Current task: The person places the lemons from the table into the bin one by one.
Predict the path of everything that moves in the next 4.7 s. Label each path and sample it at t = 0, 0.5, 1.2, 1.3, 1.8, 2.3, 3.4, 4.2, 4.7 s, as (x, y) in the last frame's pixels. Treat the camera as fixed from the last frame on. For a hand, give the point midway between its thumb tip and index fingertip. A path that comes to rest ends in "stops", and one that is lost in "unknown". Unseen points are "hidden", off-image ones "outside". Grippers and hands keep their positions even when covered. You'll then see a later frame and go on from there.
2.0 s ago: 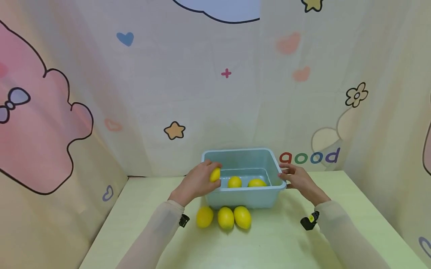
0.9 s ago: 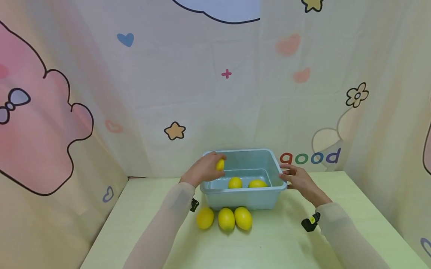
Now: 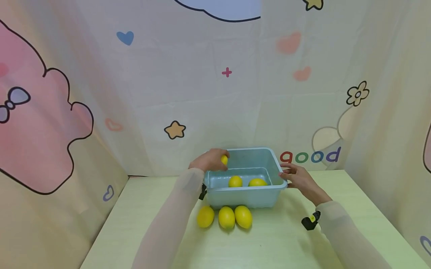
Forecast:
yellow lemon: (224, 161) (225, 162) (223, 166) (223, 166) (227, 183) stops
left hand: (230, 161) (231, 163) (230, 164) (230, 164) (231, 163) (231, 162) (232, 169) (223, 187) (218, 204)

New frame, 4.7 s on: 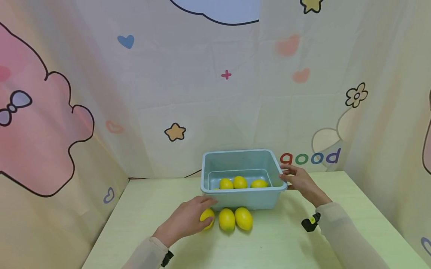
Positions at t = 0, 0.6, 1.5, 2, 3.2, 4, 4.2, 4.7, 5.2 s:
yellow lemon: (207, 219) (207, 219) (207, 219) (207, 219) (204, 223) (205, 227) (207, 225) (209, 218) (209, 209)
left hand: (218, 205) (215, 210) (215, 211) (215, 213) (211, 220) (212, 226) (214, 224) (216, 217) (216, 208)

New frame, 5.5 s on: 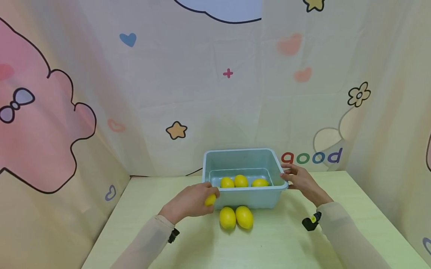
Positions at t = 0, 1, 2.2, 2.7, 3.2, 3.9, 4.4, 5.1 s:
yellow lemon: (209, 200) (208, 176) (213, 160) (217, 158) (218, 158) (217, 172) (220, 180) (220, 180)
left hand: (217, 198) (217, 176) (222, 161) (225, 159) (226, 159) (227, 159) (230, 159) (233, 162)

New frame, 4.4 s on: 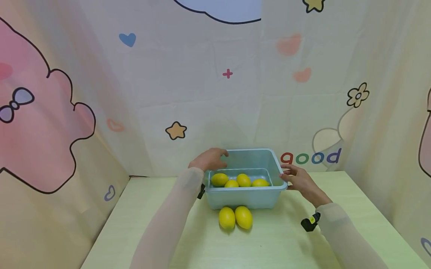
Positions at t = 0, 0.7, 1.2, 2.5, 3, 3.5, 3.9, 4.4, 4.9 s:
left hand: (229, 159) (232, 162) (235, 167) (233, 188) (235, 199) (235, 205) (235, 208) (235, 211) (234, 215)

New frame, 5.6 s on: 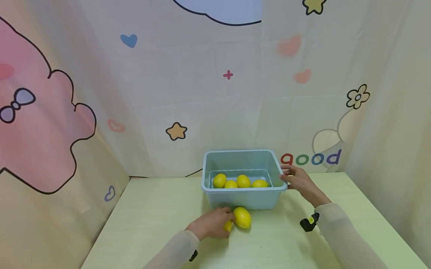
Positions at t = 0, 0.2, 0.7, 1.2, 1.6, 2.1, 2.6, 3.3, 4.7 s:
yellow lemon: (227, 226) (226, 226) (224, 228) (224, 227) (224, 223) (226, 221) (225, 213) (226, 189) (220, 160)
left hand: (233, 222) (232, 223) (229, 227) (228, 226) (230, 222) (231, 218) (232, 211) (233, 188) (228, 162)

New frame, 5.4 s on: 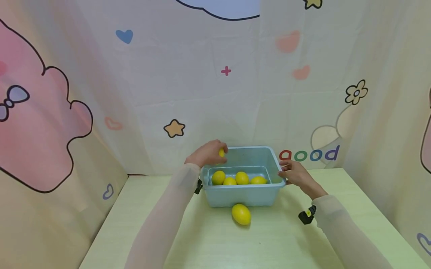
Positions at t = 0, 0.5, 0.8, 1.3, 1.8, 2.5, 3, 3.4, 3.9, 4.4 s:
yellow lemon: (221, 153) (219, 156) (215, 164) (219, 177) stops
left hand: (228, 156) (227, 158) (226, 159) (225, 161) (228, 160) (231, 167) (235, 176) (239, 182) (247, 196) (251, 208)

